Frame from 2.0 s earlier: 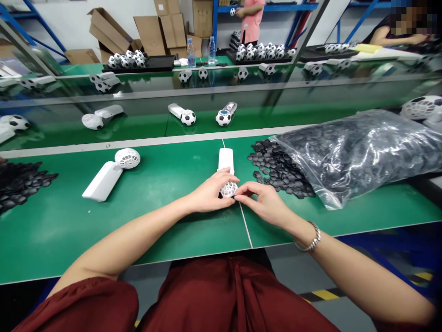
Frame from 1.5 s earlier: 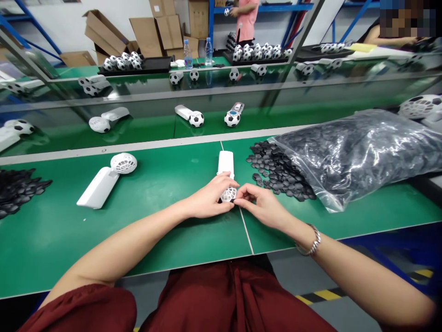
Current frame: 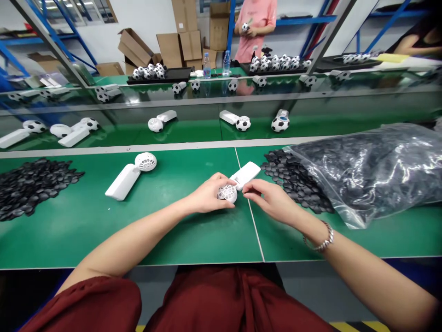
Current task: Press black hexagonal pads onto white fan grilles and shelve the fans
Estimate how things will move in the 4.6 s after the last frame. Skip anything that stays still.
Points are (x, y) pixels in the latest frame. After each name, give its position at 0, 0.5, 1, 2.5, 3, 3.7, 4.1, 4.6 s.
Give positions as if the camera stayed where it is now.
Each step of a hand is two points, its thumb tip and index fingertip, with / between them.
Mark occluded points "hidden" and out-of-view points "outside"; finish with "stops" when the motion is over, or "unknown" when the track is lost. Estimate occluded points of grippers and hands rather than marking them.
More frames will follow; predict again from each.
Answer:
white handheld fan with soccer-ball head: (238, 183) (240, 182) (240, 181) (341, 121) stops
white handheld fan with soccer-ball head: (162, 121) (162, 121) (162, 121) (214, 124) (240, 181) (253, 194) stops
black hexagonal pad: (244, 194) (239, 194) (236, 196) hidden hidden hidden hidden hidden
black hexagonal pad: hidden hidden hidden hidden (280, 194) (254, 201) stops
left hand: (234, 208)/(238, 186) (233, 204)/(238, 187) (235, 200)/(238, 188) (214, 140)/(215, 131) (225, 190)/(237, 184) (255, 206)/(254, 181) stops
right hand: (246, 194)/(242, 194) (242, 196)/(240, 196) (236, 196)/(238, 196) (284, 197)/(274, 194) (283, 196)/(277, 196) (257, 201)/(259, 203) (256, 201)/(262, 195) (257, 201)/(257, 201)

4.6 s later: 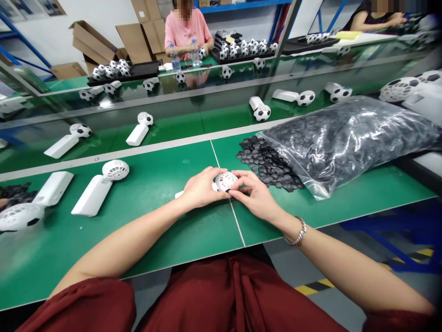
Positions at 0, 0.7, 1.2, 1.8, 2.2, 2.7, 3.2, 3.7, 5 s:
white handheld fan with soccer-ball head: (217, 184) (219, 186) (212, 184) (206, 185) (204, 185) (205, 183) (208, 180) stops
black hexagonal pad: (228, 191) (229, 193) (217, 195) (209, 196) (209, 193) (210, 193) hidden hidden hidden
black hexagonal pad: hidden hidden (246, 173) (237, 194) (224, 195) (223, 193) (215, 201) (211, 200) hidden
black hexagonal pad: hidden hidden hidden hidden hidden hidden hidden (224, 199) (204, 198)
left hand: (231, 195)/(228, 172) (227, 195)/(228, 173) (220, 205)/(227, 175) (220, 206)/(221, 175) (227, 203)/(221, 176) (226, 199)/(222, 177) (220, 205)/(226, 181) (222, 207)/(228, 185) (206, 204)/(213, 182)
right hand: (231, 191)/(232, 192) (242, 177)/(244, 175) (248, 175)/(247, 173) (240, 192)/(236, 194) (227, 195)/(227, 197) (225, 193)/(230, 191) (247, 175)/(241, 174) (227, 197)/(225, 198) (246, 170)/(245, 168)

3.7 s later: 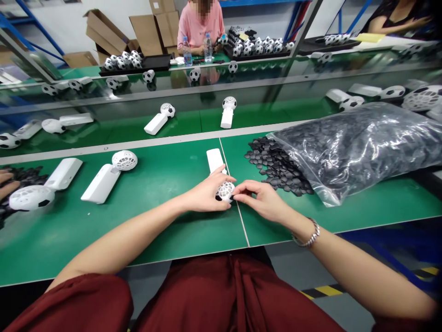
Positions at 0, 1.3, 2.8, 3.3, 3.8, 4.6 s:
white handheld fan with soccer-ball head: (221, 177) (217, 177) (222, 180) (183, 116) (177, 119) (177, 119)
white handheld fan with soccer-ball head: (110, 174) (110, 174) (110, 174) (110, 174) (109, 178) (218, 186)
black hexagonal pad: (232, 197) (211, 195) hidden hidden hidden hidden
left hand: (228, 206)/(237, 184) (213, 201)/(221, 180) (217, 200)/(218, 184) (186, 130)/(181, 118) (123, 170)/(117, 164) (218, 202)/(222, 172)
right hand: (235, 196)/(233, 197) (255, 170)/(254, 169) (215, 191)/(222, 192) unknown

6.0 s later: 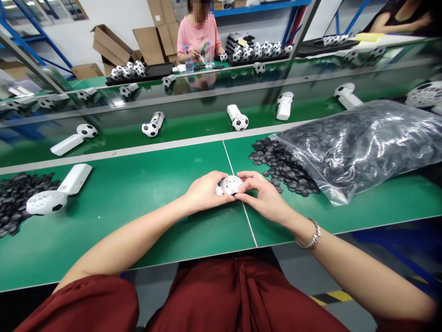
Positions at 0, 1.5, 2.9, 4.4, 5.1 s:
white handheld fan with soccer-ball head: (223, 187) (219, 189) (222, 180) stops
black hexagonal pad: (235, 195) (223, 200) hidden hidden hidden
left hand: (235, 199)/(231, 179) (237, 208)/(232, 178) (236, 208)/(239, 188) (231, 206)/(236, 186) (225, 205)/(233, 186)
right hand: (237, 195)/(241, 195) (242, 197)/(240, 199) (263, 172)/(265, 172) (228, 197)/(227, 191) (267, 168)/(267, 167)

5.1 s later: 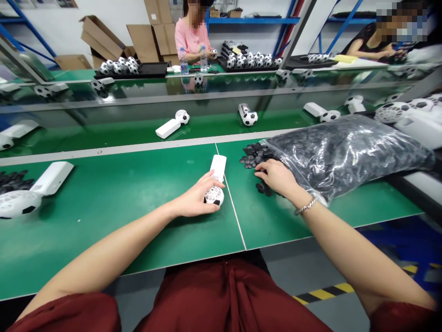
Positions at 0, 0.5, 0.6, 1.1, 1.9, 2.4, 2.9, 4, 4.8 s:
white handheld fan with soccer-ball head: (216, 182) (214, 185) (215, 186) (213, 192) (209, 183) (206, 175) stops
black hexagonal pad: hidden (232, 189) (231, 194) (215, 202) (210, 201) (211, 201) stops
left hand: (216, 208)/(225, 189) (208, 209)/(220, 187) (206, 210)/(220, 187) (207, 208)/(217, 185) (210, 205)/(218, 190) (211, 206)/(219, 187) (213, 205)/(218, 186) stops
right hand: (257, 172)/(257, 171) (237, 191)/(232, 189) (231, 195)/(228, 191) (219, 202)/(216, 205) (212, 200)/(213, 196) stops

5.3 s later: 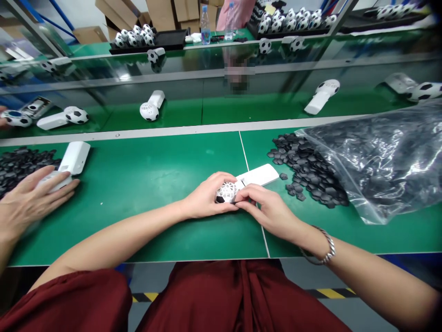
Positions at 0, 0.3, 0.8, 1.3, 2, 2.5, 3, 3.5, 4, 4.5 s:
white handheld fan with soccer-ball head: (243, 184) (243, 193) (240, 190) (244, 147) (247, 95) stops
white handheld fan with soccer-ball head: (152, 106) (152, 106) (152, 106) (152, 106) (193, 105) (218, 178) (248, 196) stops
black hexagonal pad: hidden hidden hidden hidden hidden (285, 189) (267, 202) (255, 198) stops
left hand: (237, 210)/(238, 184) (232, 207)/(239, 184) (232, 207)/(238, 188) (236, 164)/(240, 146) (196, 123)/(200, 109) (208, 190)/(228, 174) (247, 203)/(253, 168) (254, 203)/(253, 173) (254, 200)/(253, 173) (250, 199)/(253, 173)
right hand: (240, 202)/(238, 205) (243, 201)/(237, 203) (234, 197)/(235, 201) (259, 190)/(260, 178) unknown

